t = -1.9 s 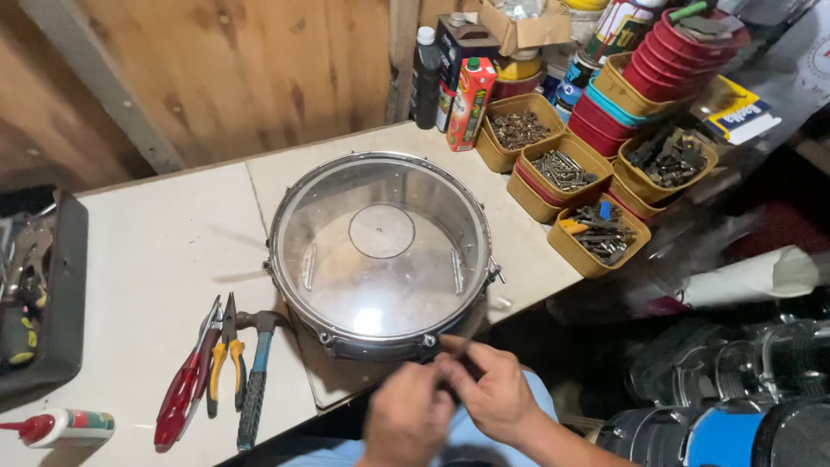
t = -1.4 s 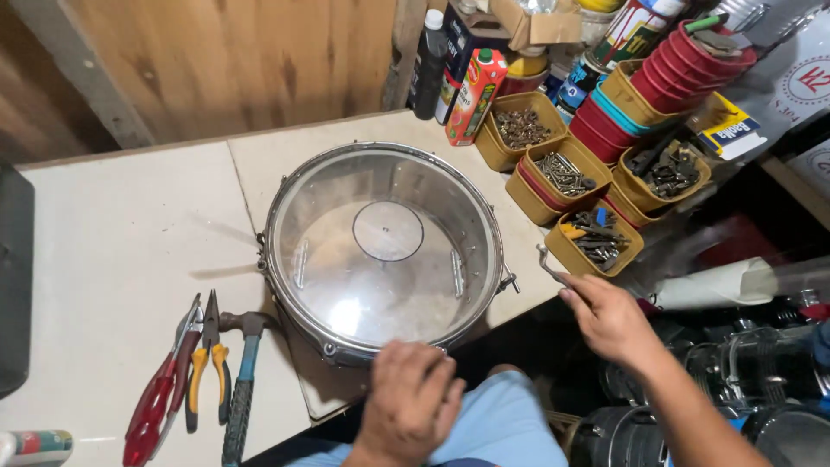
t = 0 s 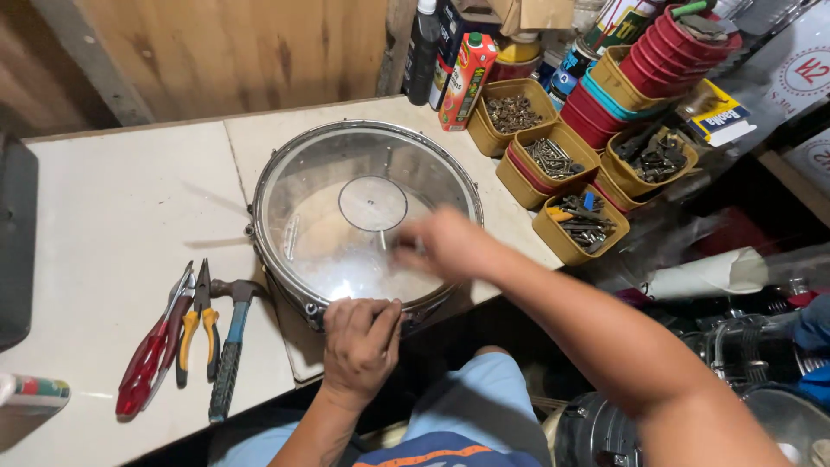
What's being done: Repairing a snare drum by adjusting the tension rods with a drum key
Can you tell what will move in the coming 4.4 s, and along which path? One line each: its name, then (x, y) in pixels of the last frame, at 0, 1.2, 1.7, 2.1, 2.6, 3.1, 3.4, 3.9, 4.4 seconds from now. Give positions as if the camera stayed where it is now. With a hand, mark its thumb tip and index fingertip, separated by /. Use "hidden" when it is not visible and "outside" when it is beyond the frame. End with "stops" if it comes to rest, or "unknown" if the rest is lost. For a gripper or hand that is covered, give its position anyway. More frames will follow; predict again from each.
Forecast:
long steel offset wrench: (384, 241) (451, 229) (546, 246) (492, 326) (489, 196) (547, 293) (438, 299) (507, 208) (560, 246)
small metal drum key: hidden (488, 256) (491, 253) (517, 270) (486, 250) (497, 256) (492, 253) (486, 250) (495, 255)
left hand: (401, 312)/(400, 305) (402, 316)/(399, 310) (412, 312)/(401, 313) (413, 316)/(400, 317) (407, 316)/(395, 316) (409, 309)/(400, 311) (412, 314)/(399, 314) (414, 319)/(398, 319) (417, 318)/(398, 335)
right hand: (397, 256)/(398, 250) (393, 214)/(401, 216) (587, 226)/(588, 227) (498, 351)/(490, 332) (477, 151)/(485, 138) (578, 319)/(575, 301) (454, 303)/(444, 294) (513, 156)/(516, 162) (595, 238)/(590, 235)

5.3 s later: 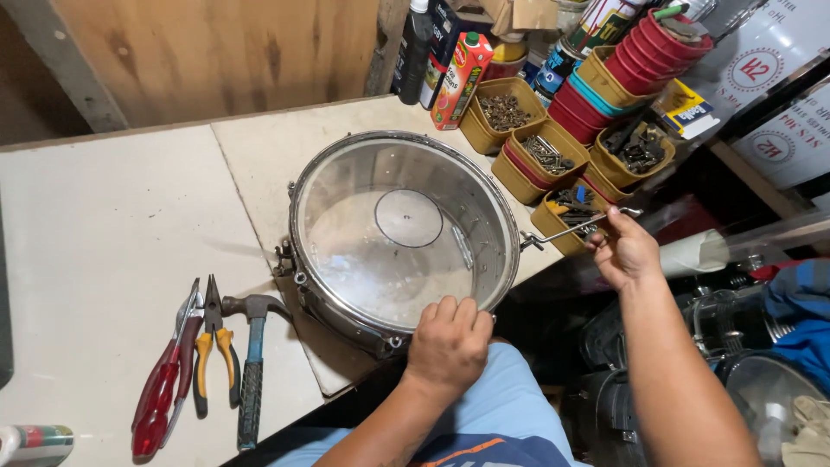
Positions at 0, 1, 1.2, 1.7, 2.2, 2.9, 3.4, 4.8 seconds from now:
snare drum with clear heads: (399, 243) (441, 232) (440, 231) (418, 239) (410, 238) (407, 226) (400, 225) (400, 225)
long steel offset wrench: (584, 226) (603, 278) (601, 287) (597, 287) (595, 285) (572, 315) (561, 338) (260, 325)
small metal drum key: (530, 241) (557, 248) (568, 251) (552, 254) hidden hidden (483, 293) (443, 377)
left hand: (475, 320)/(473, 334) (519, 308)/(503, 327) (517, 312)/(502, 325) (551, 271)/(538, 247) (540, 256)/(533, 248) (512, 274)/(511, 271) (497, 292)/(487, 291) (438, 376)/(434, 371)
right hand: (609, 208)/(608, 210) (632, 290)/(626, 284) (627, 304)/(625, 294) (627, 304)/(631, 296) (622, 298)/(624, 291) (603, 342)/(594, 329) (603, 379)/(592, 360) (449, 385)/(440, 370)

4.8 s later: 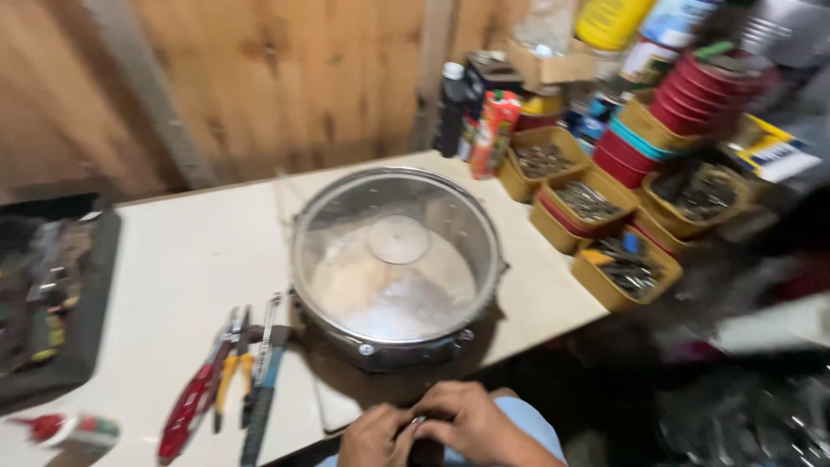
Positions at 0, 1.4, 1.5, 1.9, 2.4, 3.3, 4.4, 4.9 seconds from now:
snare drum with clear heads: (396, 266) (395, 264) (394, 265) (393, 265) (395, 268) (410, 268) (415, 245) (355, 238)
small metal drum key: (418, 422) (515, 256) (513, 259) (510, 259) (510, 256) (522, 295) (526, 388) (521, 394)
left hand: (417, 421)/(417, 416) (457, 347)/(453, 316) (457, 347)/(453, 316) (455, 348)/(451, 317) (456, 351)/(450, 321) (449, 367)/(430, 340) (382, 155)/(362, 170) (244, 232)/(247, 243)
right hand: (413, 429)/(412, 413) (520, 254)/(517, 252) (517, 259)/(515, 254) (504, 257)/(521, 255) (507, 242)/(533, 261) (526, 305)/(514, 286) (529, 389)/(511, 392) (525, 393)/(517, 400)

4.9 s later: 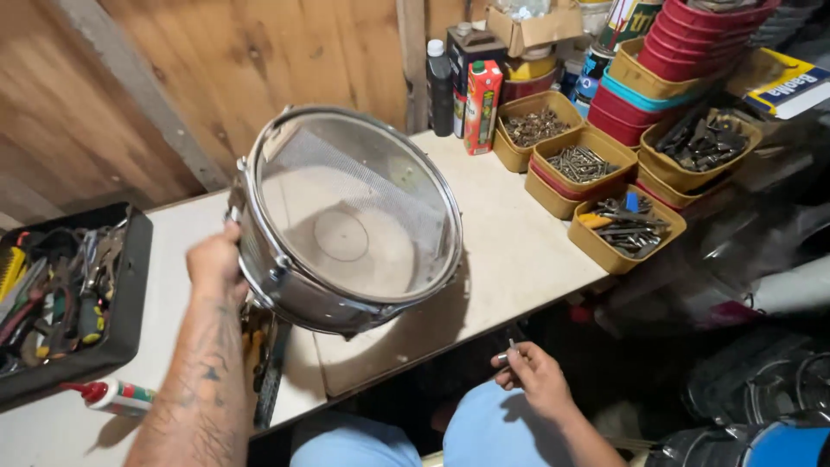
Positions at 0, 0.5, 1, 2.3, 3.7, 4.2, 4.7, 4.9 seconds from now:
snare drum with clear heads: (348, 221) (402, 235) (417, 252) (396, 234) stops
long steel offset wrench: (271, 325) (271, 325) (271, 325) (271, 325) (271, 320) (238, 317) (285, 277) (454, 329)
small metal drum key: (507, 353) (520, 348) (478, 342) (503, 243) stops
left hand: (236, 220)/(241, 231) (331, 299)/(340, 301) (388, 345)/(391, 346) (401, 326)/(393, 292) (268, 362)/(256, 361) (211, 342)/(217, 341) (307, 344)/(296, 340) (413, 399)/(425, 392)
right hand: (510, 352)/(504, 359) (521, 353)/(513, 357) (492, 340)/(485, 313) (515, 246)/(499, 236) (405, 413)/(445, 406) unknown

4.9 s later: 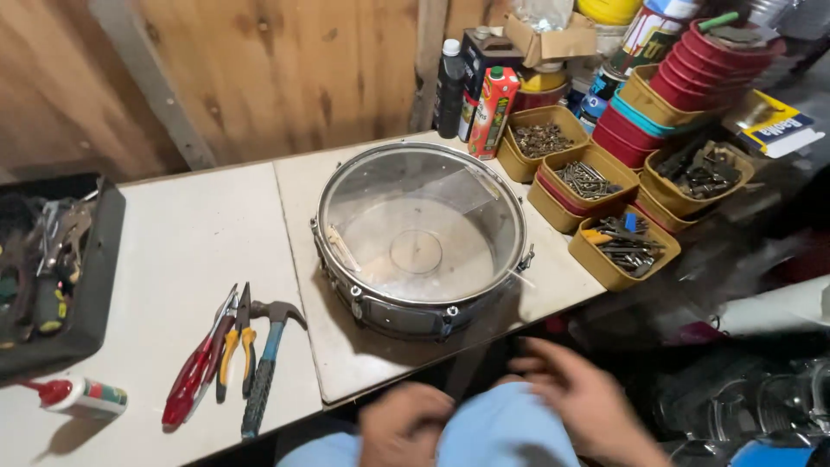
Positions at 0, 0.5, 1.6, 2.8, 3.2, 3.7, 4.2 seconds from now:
snare drum with clear heads: (420, 239) (420, 239) (432, 227) stops
long steel offset wrench: (477, 344) (550, 234) (582, 199) (502, 270) (494, 285) (553, 261) (535, 306)
left hand: (434, 417)/(450, 411) (396, 319)/(383, 288) (543, 257)/(526, 258) (476, 298)/(447, 299) (477, 301)/(452, 293) (473, 308)/(454, 285) (468, 302)/(453, 282)
right hand: (530, 390)/(529, 342) (526, 244)/(541, 244) (583, 220)/(580, 198) (523, 281)/(505, 269) (519, 279)/(494, 275) (562, 280)/(553, 264) (543, 328)/(535, 297)

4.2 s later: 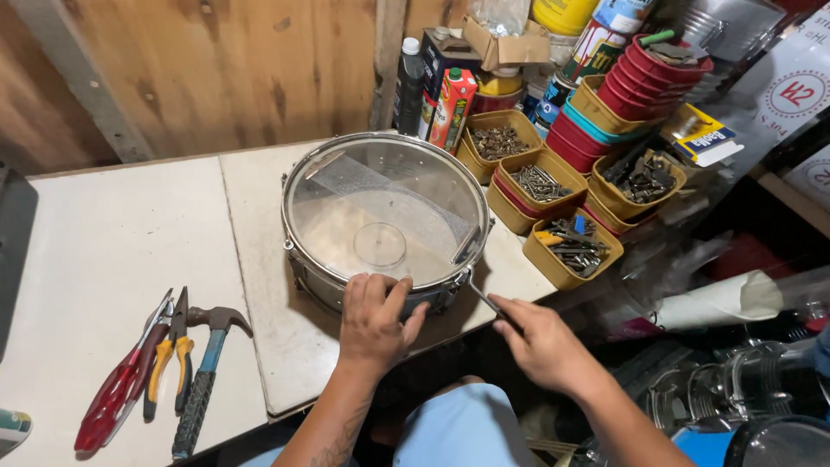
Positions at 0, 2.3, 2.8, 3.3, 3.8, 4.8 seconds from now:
snare drum with clear heads: (385, 226) hidden (316, 261) (378, 230) (369, 226) (370, 227)
long steel offset wrench: (490, 304) hidden hidden (540, 193) (509, 285) (383, 256)

